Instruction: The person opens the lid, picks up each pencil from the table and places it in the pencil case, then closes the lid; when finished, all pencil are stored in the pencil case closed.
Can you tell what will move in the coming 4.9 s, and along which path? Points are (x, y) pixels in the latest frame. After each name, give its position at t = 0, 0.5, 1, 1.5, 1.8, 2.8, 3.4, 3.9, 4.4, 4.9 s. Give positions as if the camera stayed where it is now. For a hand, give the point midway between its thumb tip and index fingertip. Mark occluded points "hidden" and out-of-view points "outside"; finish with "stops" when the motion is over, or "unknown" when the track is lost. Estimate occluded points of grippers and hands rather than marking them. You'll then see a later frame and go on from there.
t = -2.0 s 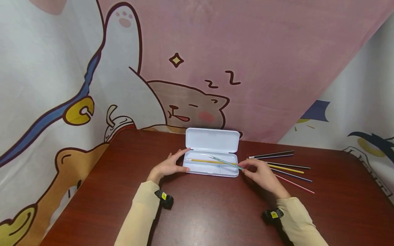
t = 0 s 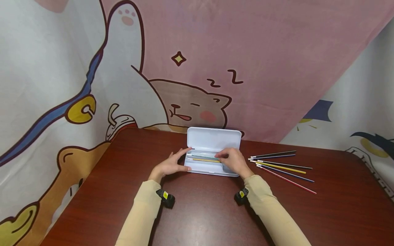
right hand: (222, 159) (222, 160) (227, 158) (234, 159) (241, 161) (265, 166) (284, 173) (296, 179) (302, 184) (300, 186)

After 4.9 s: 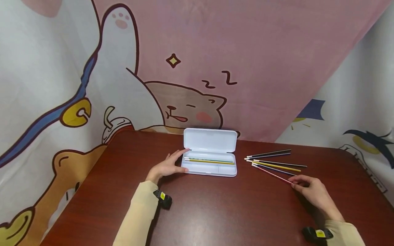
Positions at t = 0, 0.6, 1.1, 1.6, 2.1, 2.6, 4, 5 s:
red patterned pencil: (280, 178) (267, 172) (256, 168) (243, 165) (232, 161) (222, 158) (205, 157) (208, 155)
right hand: (296, 184) (284, 176) (273, 173) (262, 169) (252, 166) (242, 161) (222, 157) (226, 157)

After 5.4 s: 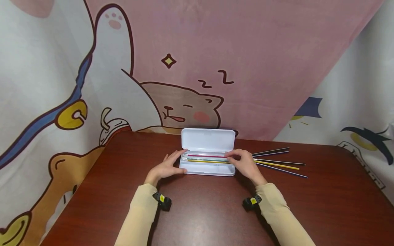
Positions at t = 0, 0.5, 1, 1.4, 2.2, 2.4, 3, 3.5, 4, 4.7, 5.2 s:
dark blue pencil: (279, 169) (279, 169) (279, 169) (279, 169) (278, 170) (279, 170) (271, 169) (260, 163) (249, 159) (232, 159) (221, 157)
right hand: (231, 158) (246, 160) (272, 164) (287, 170) (295, 174) (296, 175) (292, 174) (279, 166) (269, 164) (253, 163) (242, 159)

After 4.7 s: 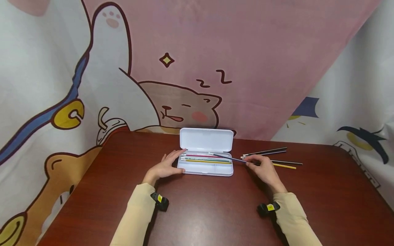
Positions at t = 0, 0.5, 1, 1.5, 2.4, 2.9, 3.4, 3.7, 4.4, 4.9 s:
dark blue pencil: (230, 159) (219, 156) (206, 157) stops
yellow pencil: (277, 165) (277, 165) (277, 165) (277, 165) (277, 165) (277, 165) (277, 165) (277, 165) (266, 163) (267, 166)
right hand: (251, 162) (239, 159) (226, 158) (221, 157) (238, 157) (255, 161) (274, 162) (285, 162) (292, 166) (292, 168)

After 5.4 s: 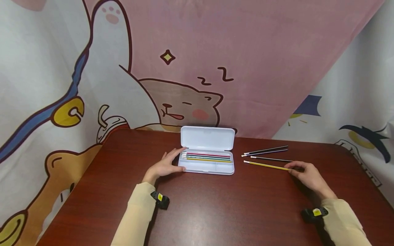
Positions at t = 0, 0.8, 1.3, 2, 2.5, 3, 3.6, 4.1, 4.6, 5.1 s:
yellow pencil: (270, 166) (259, 165) (248, 165) (231, 162) (213, 160) (207, 159) stops
right hand: (292, 169) (283, 169) (271, 168) (253, 164) (239, 160) (229, 160) (232, 160) (249, 162) (269, 160) (284, 159)

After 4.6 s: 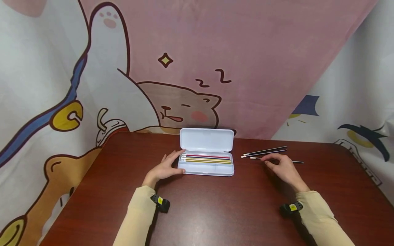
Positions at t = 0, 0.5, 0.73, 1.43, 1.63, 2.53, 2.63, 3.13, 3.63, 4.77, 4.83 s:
black striped pencil: (276, 160) (276, 160) (276, 160) (276, 160) (277, 160) (270, 161) (269, 161) (264, 160) (253, 162) (233, 162) (231, 162)
right hand: (268, 161) (283, 160) (289, 160) (299, 160) (298, 160) (293, 164) (291, 164) (286, 164) (276, 165) (255, 164) (254, 164)

